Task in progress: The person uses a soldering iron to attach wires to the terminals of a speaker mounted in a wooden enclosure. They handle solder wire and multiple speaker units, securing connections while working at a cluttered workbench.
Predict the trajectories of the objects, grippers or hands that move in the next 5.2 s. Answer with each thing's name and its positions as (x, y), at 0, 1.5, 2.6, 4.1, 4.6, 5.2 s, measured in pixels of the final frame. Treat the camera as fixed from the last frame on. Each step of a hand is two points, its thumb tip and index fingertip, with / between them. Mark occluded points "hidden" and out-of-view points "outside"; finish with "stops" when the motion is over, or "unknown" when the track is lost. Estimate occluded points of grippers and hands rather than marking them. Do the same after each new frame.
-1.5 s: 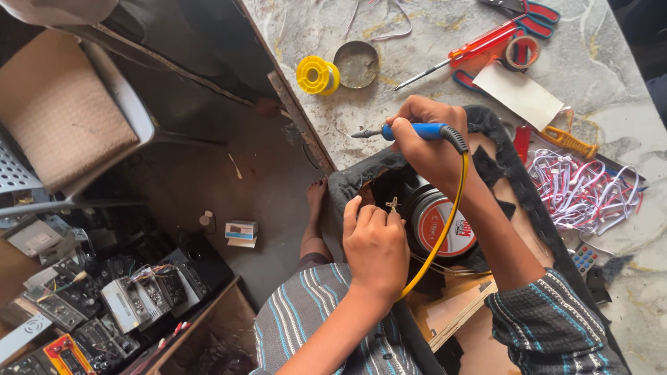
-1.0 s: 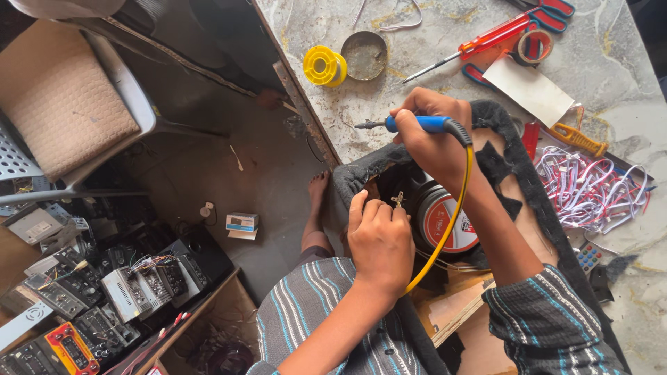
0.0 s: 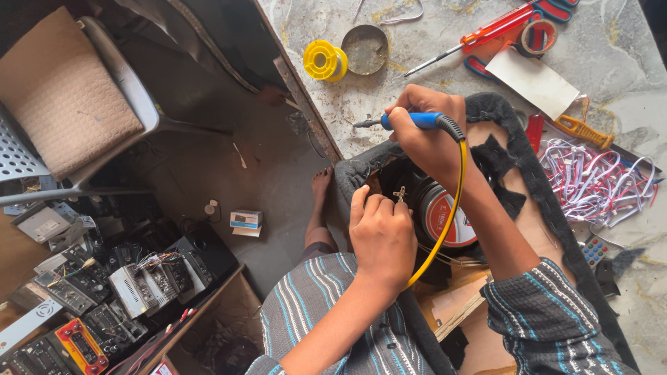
blue soldering iron with yellow cord: (409, 121) (483, 218) (458, 211) (459, 216) (452, 217) (436, 206)
right hand: (398, 107)/(393, 115) (469, 205)/(471, 208) (434, 207)/(447, 204) (442, 207)/(445, 206) (432, 219)/(439, 211) (411, 208)/(426, 199)

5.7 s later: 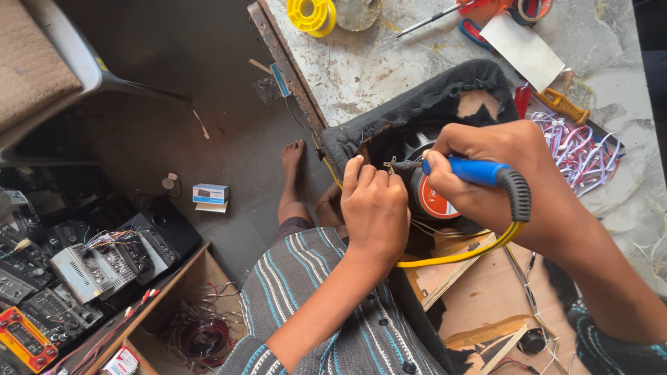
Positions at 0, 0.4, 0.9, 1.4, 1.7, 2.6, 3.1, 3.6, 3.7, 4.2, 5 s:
blue soldering iron with yellow cord: (452, 169) (460, 170) (465, 171) (470, 175) (468, 173) (477, 164) (492, 168) (565, 210) (573, 216) (634, 310) outside
left hand: (391, 193)/(393, 191) (391, 193)/(394, 191) (391, 194)/(393, 192) (391, 193)/(394, 191) (392, 193)/(394, 191) (392, 194)/(394, 192) (392, 193)/(394, 192) (397, 189)/(395, 189) (400, 188)/(398, 187) (415, 185)/(417, 169) (399, 124)/(393, 92)
right hand: (428, 166)/(442, 166) (438, 161)/(450, 162) (443, 159)/(453, 161) (449, 161)/(458, 165) (447, 161)/(456, 163) (452, 160)/(456, 157) (469, 156)/(472, 153) (555, 187)/(547, 175) (567, 193)/(559, 182) (648, 312)/(648, 291) outside

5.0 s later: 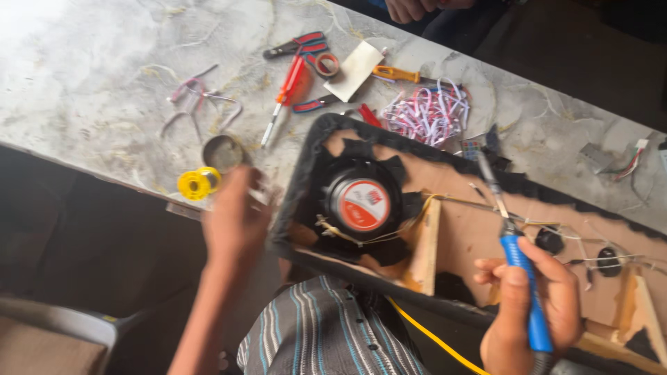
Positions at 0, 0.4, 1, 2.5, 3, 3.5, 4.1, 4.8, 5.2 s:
blue soldering iron with yellow cord: (514, 253) (516, 347) outside (283, 340) outside outside outside hidden hidden
yellow solder wire spool: (199, 183) (199, 183) (187, 162) (109, 95) (482, 218) (474, 188) (464, 196) stops
thin white speaker wires: (571, 235) (571, 235) (571, 235) (571, 235) (571, 235) (571, 235) (571, 235) (571, 235) (591, 221)
left hand: (274, 194)/(252, 182) (217, 195)/(198, 150) (206, 180)/(185, 161) (121, 110)/(98, 94) (485, 231)/(481, 199) (478, 200)/(481, 172) (573, 254)/(579, 245) (547, 299)/(548, 294) (572, 240)/(568, 234)
right hand: (513, 270)/(521, 249) (546, 361)/(518, 317) outside outside/(267, 369) outside outside outside (507, 281)/(509, 274) (496, 305)/(503, 300)

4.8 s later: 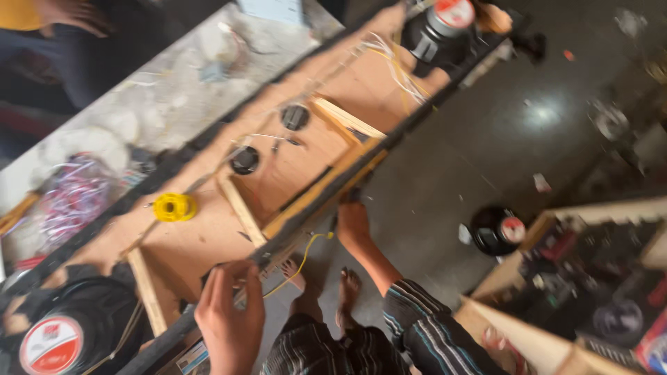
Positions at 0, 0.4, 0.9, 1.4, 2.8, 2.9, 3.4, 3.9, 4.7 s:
thin white speaker wires: (263, 136) (288, 146) (309, 148) (288, 144) (279, 163) (280, 164) (278, 170) (283, 162) (307, 155)
left hand: (256, 268)/(250, 266) (270, 184)/(266, 182) (287, 140)/(286, 141) (265, 143)/(264, 144) (263, 164)/(263, 162) (264, 165)/(265, 163) (265, 165)/(270, 170) (287, 166)/(285, 175) (284, 157)/(286, 165)
right hand: (346, 207)/(344, 200) (363, 227)/(364, 218) (395, 212)/(398, 209) (413, 218)/(416, 213) (266, 166)/(268, 135) (269, 166)/(271, 135) (264, 167)/(256, 141) (259, 173)/(250, 153) (285, 165)/(288, 161)

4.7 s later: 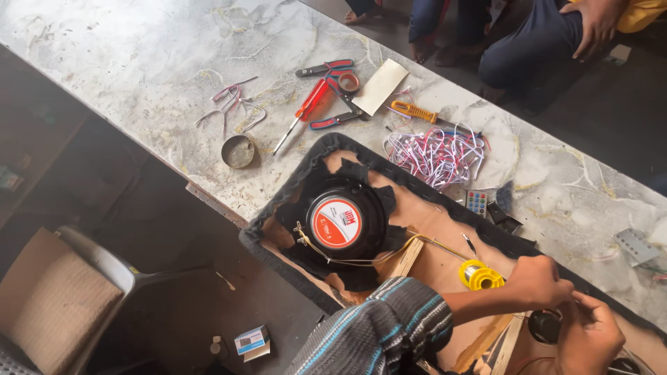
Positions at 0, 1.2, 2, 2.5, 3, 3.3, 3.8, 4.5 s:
thin white speaker wires: (572, 298) (597, 282) (578, 273) (552, 271) (568, 277) (569, 272) (585, 277) (572, 274)
left hand: (567, 286)/(549, 284) (595, 284)/(584, 270) (570, 252)/(556, 256) (559, 219)/(558, 215) (573, 267)/(572, 268) (554, 267)/(563, 266) (575, 281)/(584, 274) (558, 272)/(557, 265)
right hand: (561, 293)/(567, 293) (591, 285)/(593, 284) (558, 278)/(576, 278) (547, 275)/(553, 274) (564, 278)/(570, 275) (562, 275)/(567, 273) (570, 277)/(575, 271) (561, 277)/(573, 268)

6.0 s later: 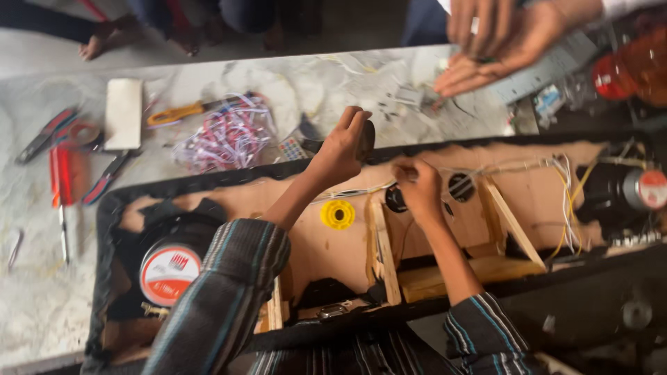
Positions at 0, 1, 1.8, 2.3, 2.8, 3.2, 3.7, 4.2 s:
round metal flux tin: (365, 141) (391, 150) hidden hidden (20, 264) outside stops
thin white speaker wires: (394, 181) (395, 163) (399, 172) (394, 190) (403, 214) (391, 185) stops
left hand: (357, 153)/(372, 111) (377, 166)/(402, 135) (369, 175)/(403, 154) (323, 151)/(329, 109) (46, 259)/outside (71, 201)/(41, 191) (162, 216)/(136, 204) (264, 270)/(248, 258)
right hand: (395, 171)/(396, 167) (390, 161)/(393, 161) (397, 166)/(397, 170) (404, 171)/(406, 171) (416, 201)/(418, 202) (514, 259)/(516, 256) (440, 270)/(436, 263) (450, 269)/(454, 261)

